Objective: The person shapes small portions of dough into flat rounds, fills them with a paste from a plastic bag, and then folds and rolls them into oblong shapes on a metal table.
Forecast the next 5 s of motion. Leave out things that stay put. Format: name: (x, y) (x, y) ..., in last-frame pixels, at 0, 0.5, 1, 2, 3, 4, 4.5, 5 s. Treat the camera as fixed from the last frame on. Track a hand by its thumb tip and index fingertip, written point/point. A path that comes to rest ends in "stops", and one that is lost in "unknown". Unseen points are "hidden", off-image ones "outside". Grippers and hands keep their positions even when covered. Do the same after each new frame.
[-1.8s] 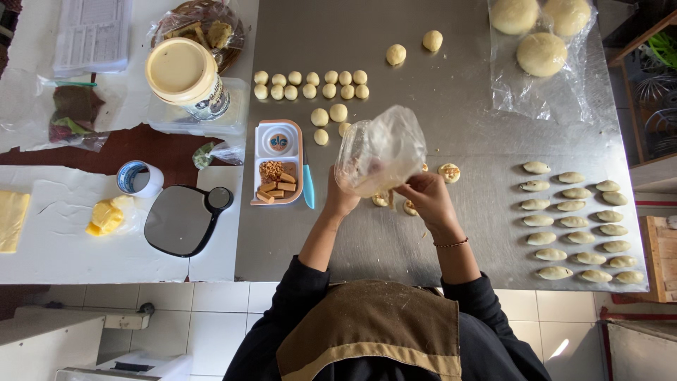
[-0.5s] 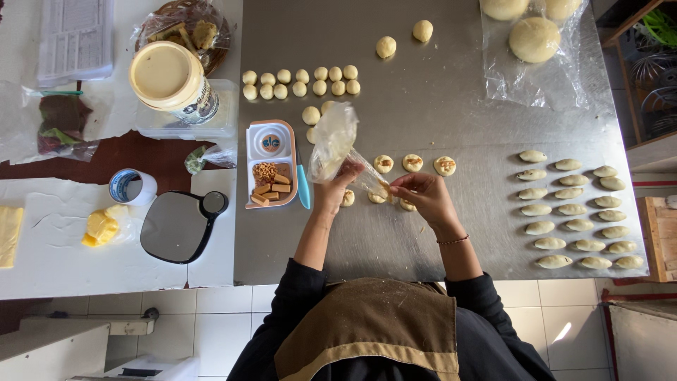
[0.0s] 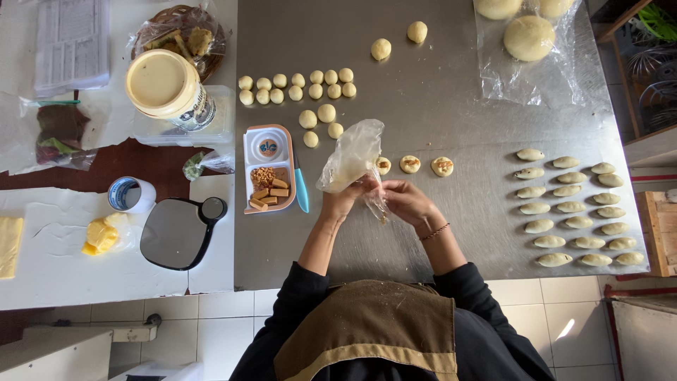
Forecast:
clear plastic piping bag: (352, 164) (367, 189) (347, 169) (331, 156) (329, 153) (320, 155) (331, 157) (333, 157)
left hand: (374, 185)/(369, 169) (368, 187)/(371, 173) (360, 177)/(364, 174) (345, 155)/(351, 181) (344, 151)/(347, 175) (336, 154)/(342, 181) (347, 159)/(346, 186) (348, 158)/(351, 187)
right hand: (382, 191)/(374, 191) (376, 197)/(376, 179) (359, 201)/(357, 197) (374, 190)/(358, 201) (366, 214)/(362, 222) (374, 193)/(364, 206) (364, 208)/(367, 220) (377, 218)/(378, 233)

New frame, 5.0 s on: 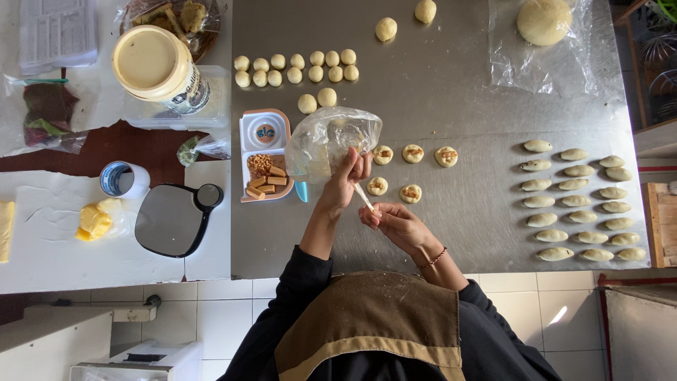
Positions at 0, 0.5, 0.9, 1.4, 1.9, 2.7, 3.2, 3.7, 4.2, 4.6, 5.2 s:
clear plastic piping bag: (332, 147) (325, 147) (312, 144) (252, 152) (248, 152) (299, 154) (310, 158) (303, 159) (309, 161) (304, 162) (272, 151)
left hand: (348, 149)/(351, 179) (340, 145)/(342, 174) (325, 142)/(331, 166) (269, 145)/(283, 170) (267, 146)/(281, 172) (317, 153)/(326, 178) (328, 159)/(332, 183) (320, 158)/(325, 183) (323, 159)/(327, 185) (320, 159)/(325, 185) (293, 150)/(312, 177)
right hand: (378, 211)/(378, 226) (378, 214)/(380, 227) (384, 210)/(383, 222) (380, 182)/(387, 181) (392, 191)/(387, 183) (359, 190)/(347, 200) (359, 199)/(355, 213) (356, 212)/(356, 222) (361, 217)/(366, 227) stops

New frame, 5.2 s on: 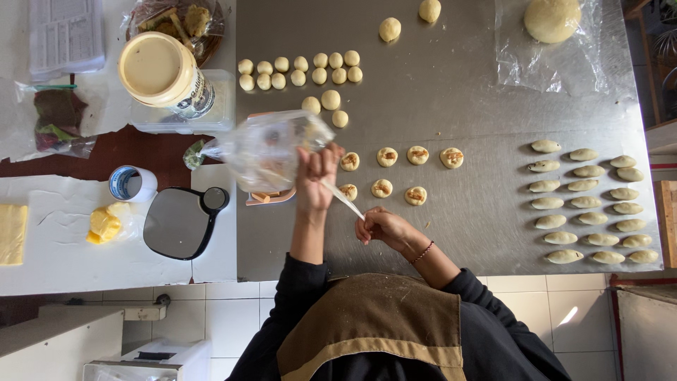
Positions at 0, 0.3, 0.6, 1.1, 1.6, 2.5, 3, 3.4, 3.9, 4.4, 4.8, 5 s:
clear plastic piping bag: (277, 151) (252, 155) (258, 157) (256, 154) (143, 168) (156, 166) stops
small filled dough piece: (416, 196) (416, 196) (416, 196) (416, 196) (416, 196) (421, 192) (421, 196) (419, 204) (420, 214) (401, 235) (527, 239) (532, 253)
left hand: (298, 150)/(317, 177) (271, 148)/(288, 172) (273, 150)/(290, 176) (243, 171)/(239, 165) (199, 183)/(152, 188) (413, 200)/(417, 195) (411, 216)/(413, 198) (406, 231)/(413, 211) (409, 223)/(418, 201) (395, 244)/(398, 223) (386, 219)/(384, 201) (409, 231)/(411, 212)
right hand: (367, 220)/(370, 232) (393, 168)/(389, 162) (384, 156)/(384, 155) (440, 164)/(438, 154) (463, 185)/(463, 175) (420, 212)/(420, 201) (420, 222)/(423, 203) (414, 237)/(417, 215) (417, 227)/(430, 194) (400, 248)/(403, 219) (525, 239)/(541, 237) (535, 251)/(549, 248)

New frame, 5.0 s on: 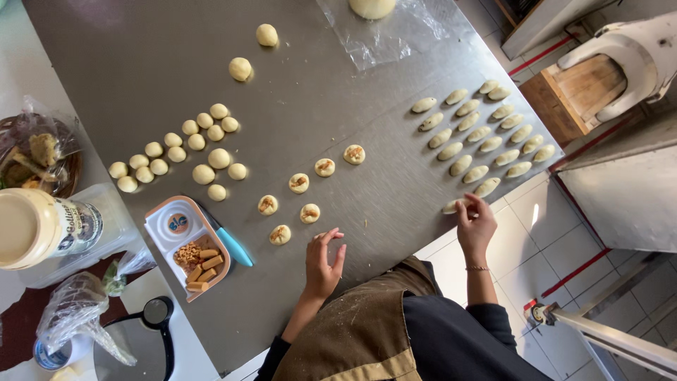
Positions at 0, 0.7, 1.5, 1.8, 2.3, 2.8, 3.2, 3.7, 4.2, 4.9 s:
small filled dough piece: (354, 155) (354, 155) (354, 155) (354, 155) (354, 149) (360, 156) (352, 156) (352, 159) (357, 180) (461, 186)
left hand: (343, 245)/(335, 229) (343, 246)/(336, 230) (337, 243)/(330, 227) (324, 229)/(317, 215) (349, 147)/(342, 139) (354, 159)/(355, 153) (357, 178)/(350, 159) (356, 180)/(350, 162) (351, 192)/(340, 178) (348, 200)/(336, 185)
right hand: (459, 202)/(468, 194) (369, 226)/(373, 222) (472, 205)/(469, 204) (480, 200)/(473, 195) (362, 140)/(357, 126) (364, 160)/(361, 155) (363, 176)/(359, 158) (364, 178)/(357, 162) (360, 193)/(355, 160) (445, 181)/(460, 168)

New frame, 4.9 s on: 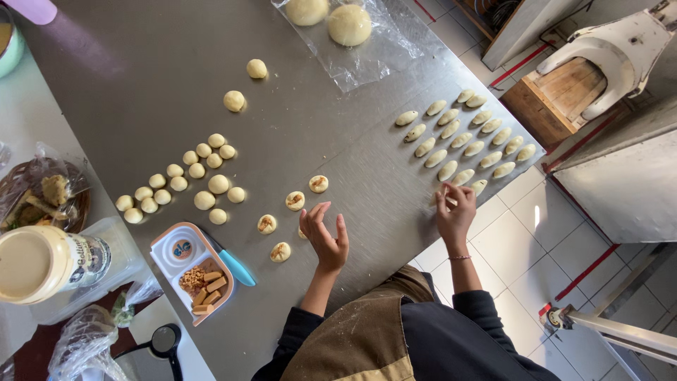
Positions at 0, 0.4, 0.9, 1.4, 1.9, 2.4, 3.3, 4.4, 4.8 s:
small filled dough piece: (449, 195) (424, 205) (416, 203) (416, 203) (416, 203) (416, 203) (416, 203) (416, 203) hidden
small filled dough piece: (318, 183) (318, 183) (316, 180) (316, 183) (318, 189) (319, 198) (335, 218) (445, 157) (407, 182)
left hand: (340, 217)/(327, 204) (335, 215)/(325, 202) (312, 180)/(309, 174) (320, 199)/(317, 187) (323, 210)/(314, 192) (320, 214)/(314, 205) (338, 230)/(333, 220) (318, 224)/(322, 218) (306, 239)/(310, 233)
right hand: (433, 191)/(446, 178) (429, 195)/(440, 194) (322, 177)/(316, 169) (326, 202)/(320, 186) (331, 211)/(323, 192) (331, 199)/(325, 183) (340, 217)/(338, 191) (442, 161)/(447, 147) (414, 177)/(413, 170)

